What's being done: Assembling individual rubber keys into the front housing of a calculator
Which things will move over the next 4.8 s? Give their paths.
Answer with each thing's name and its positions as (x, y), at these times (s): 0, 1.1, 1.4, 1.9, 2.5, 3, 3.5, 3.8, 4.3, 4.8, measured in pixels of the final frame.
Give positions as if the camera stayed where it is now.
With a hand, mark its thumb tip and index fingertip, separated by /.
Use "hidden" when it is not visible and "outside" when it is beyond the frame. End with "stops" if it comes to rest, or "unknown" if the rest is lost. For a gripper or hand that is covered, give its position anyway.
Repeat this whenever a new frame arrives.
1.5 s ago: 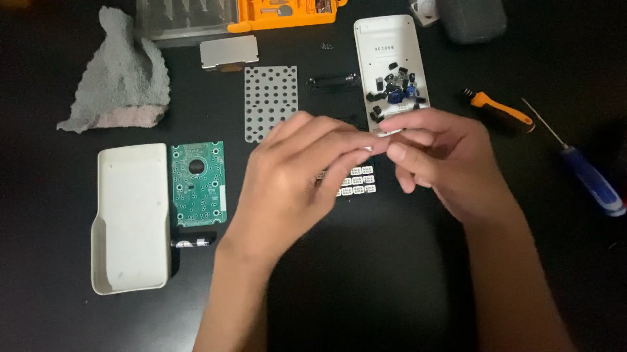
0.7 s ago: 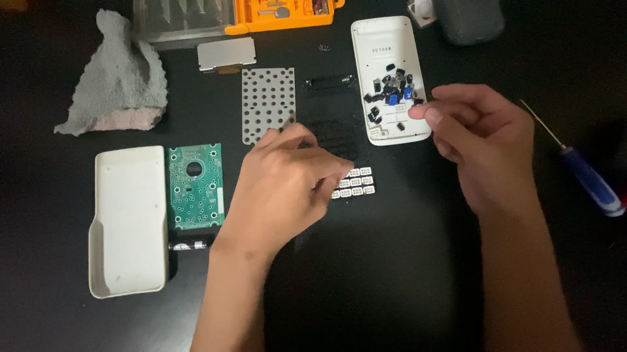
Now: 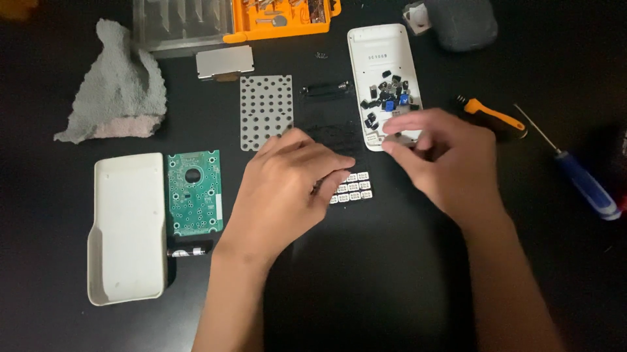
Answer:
white calculator key: hidden hidden (388, 135) (383, 142) (376, 153) (373, 149) (375, 151) (373, 154) (351, 151) hidden
left hand: (343, 174)/(351, 162) (333, 158)/(347, 157) (334, 157)/(348, 159) (335, 158)/(349, 159) (372, 161)/(369, 152) (368, 155)/(367, 146) (370, 163)/(371, 158) (369, 159)/(373, 150) (352, 162)/(346, 150) (349, 175)/(341, 166)
right hand: (386, 152)/(385, 129) (388, 137)/(389, 125) (389, 133)/(389, 132) (404, 124)/(401, 126) (379, 145)/(389, 137) (379, 154)/(377, 133) (378, 146)/(371, 142) (377, 147)/(375, 139) (382, 139)/(380, 124) (375, 139)/(376, 128)

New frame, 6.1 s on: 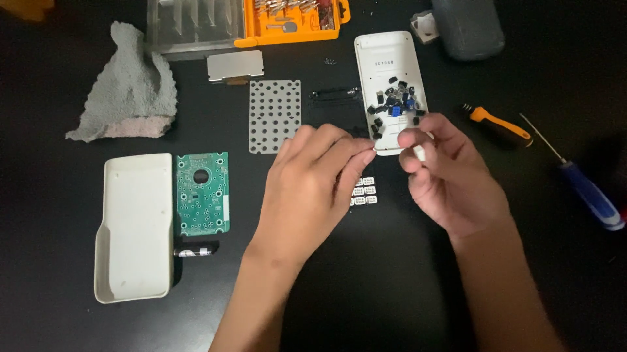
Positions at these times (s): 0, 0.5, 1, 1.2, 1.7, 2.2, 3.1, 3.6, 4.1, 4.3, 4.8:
white calculator key: (419, 154) (371, 170) (368, 169) (374, 171) stops
white calculator key: (403, 118) (403, 118) (403, 118) (403, 118) hidden hidden (406, 109) (396, 161) (390, 164) (388, 161) (383, 160)
left hand: (370, 156)/(369, 147) (346, 161)/(357, 157) (351, 165)/(358, 165) (352, 166)/(358, 162) (363, 175)/(369, 172) (367, 181)/(369, 162) (379, 213)/(375, 143) (392, 169)/(403, 138) (388, 161)/(394, 149) (386, 161)/(392, 147) (381, 161)/(385, 147)
right hand: (423, 152)/(422, 128) (371, 173)/(373, 161) (370, 169)/(372, 159) (373, 162)/(374, 152) (399, 134)/(402, 132) (425, 121)/(429, 107) (410, 122)/(414, 110) (400, 166)/(407, 148) (397, 163)/(389, 141) (394, 163)/(385, 140) (389, 159)/(389, 140)

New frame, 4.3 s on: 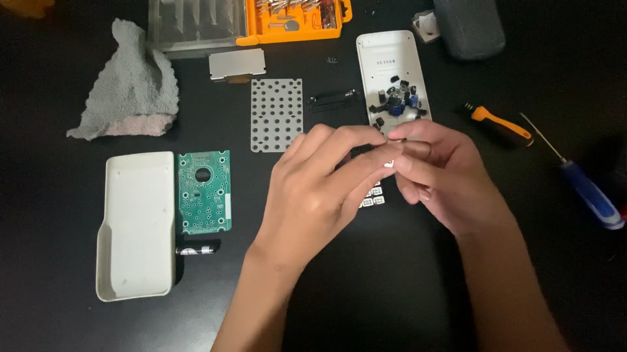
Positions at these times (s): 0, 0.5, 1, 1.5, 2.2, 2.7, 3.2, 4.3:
black calculator front housing: (339, 117) (339, 117) (339, 117) (339, 117) (339, 117) (350, 150) (347, 151) (353, 151)
white calculator key: (389, 163) (384, 161) (384, 160) (375, 158) (347, 176) (352, 178) hidden hidden
blue calculator key: (396, 110) (396, 110) (396, 110) (396, 110) (396, 110) (396, 110) (396, 110) (374, 151)
left hand: (387, 163)/(393, 149) (382, 162)/(386, 149) (393, 167)/(380, 152) (377, 164)/(369, 152) (351, 187)/(342, 174) (347, 177)/(343, 175) (353, 178)/(342, 174) (380, 160)/(384, 142)
right hand: (395, 165)/(386, 141) (390, 161)/(389, 142) (390, 157)/(385, 146) (380, 159)/(379, 141) (425, 123)/(425, 117) (474, 107)/(479, 92) (399, 121)/(401, 91) (380, 155)/(389, 126)

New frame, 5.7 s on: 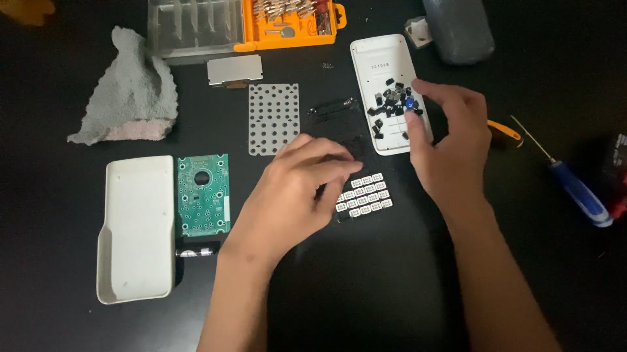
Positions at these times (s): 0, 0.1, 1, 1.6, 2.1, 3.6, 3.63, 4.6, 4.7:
blue calculator key: (409, 103) (411, 103) (418, 105) (420, 106) (372, 147) (335, 186) stops
left hand: (343, 176)/(361, 168) (334, 184)/(360, 177) (338, 195)/(362, 167) (343, 183)/(360, 167) (368, 158)/(366, 137) (337, 196)/(340, 181) (338, 197)/(341, 181) (335, 192)/(340, 185) (336, 192)/(339, 184)
right hand: (413, 116)/(420, 83) (412, 116)/(415, 91) (423, 109)/(425, 99) (423, 109)/(429, 98) (378, 154)/(389, 135) (378, 147)/(389, 139) (378, 147)/(388, 139) (390, 137)/(405, 136) (390, 138)/(406, 136)

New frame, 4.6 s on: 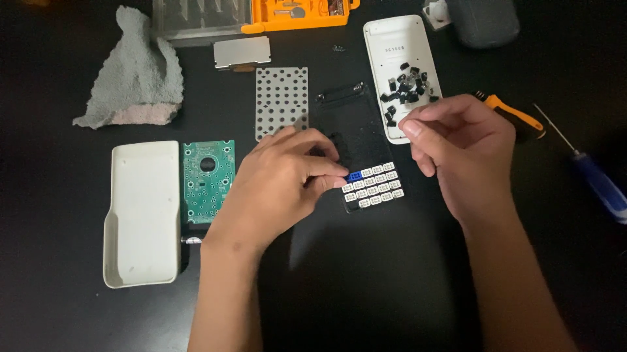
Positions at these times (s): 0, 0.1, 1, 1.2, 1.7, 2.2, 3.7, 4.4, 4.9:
black calculator key: hidden hidden (391, 124) (391, 124) (391, 124) (394, 119) hidden (380, 139) (364, 165)
left hand: (344, 182)/(349, 176) (345, 183)/(348, 174) (384, 204)/(363, 135) (374, 215)/(365, 132) (368, 215)/(367, 132) (368, 217)/(369, 133) (365, 157)/(368, 134) (377, 150)/(374, 139) (367, 173)/(365, 160)
right hand: (403, 126)/(419, 125) (403, 127)/(420, 125) (428, 120)/(437, 102) (417, 130)/(422, 113) (412, 130)/(414, 110) (395, 126)/(396, 109) (394, 132)/(404, 103) (394, 141)/(391, 122) (419, 121)/(423, 104)

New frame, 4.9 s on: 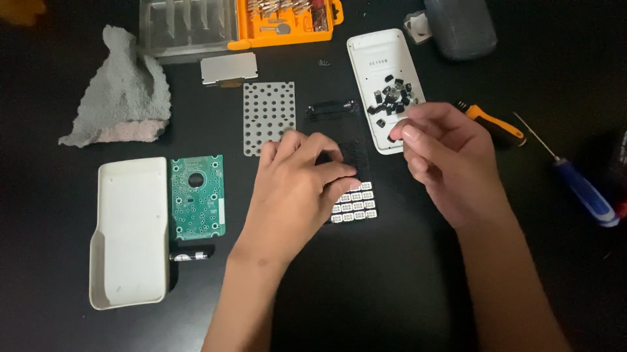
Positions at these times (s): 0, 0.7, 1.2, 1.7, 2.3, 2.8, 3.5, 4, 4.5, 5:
black calculator key: (354, 177) (355, 178) (355, 174) (356, 175) (329, 168) hidden hidden hidden hidden hidden
left hand: (357, 185)/(355, 172) (354, 185)/(354, 170) (346, 175)/(352, 174) (344, 177)/(355, 175) (324, 170)/(329, 168) (309, 177)/(321, 188) (325, 180)/(321, 178) stops
right hand: (405, 133)/(408, 117) (429, 119)/(438, 103) (375, 166)/(371, 156) (369, 169)/(364, 164) (382, 153)/(375, 150) (383, 151)/(376, 147) (447, 116)/(447, 102) (419, 124)/(424, 101) (417, 121)/(423, 108) (417, 118)/(418, 107)

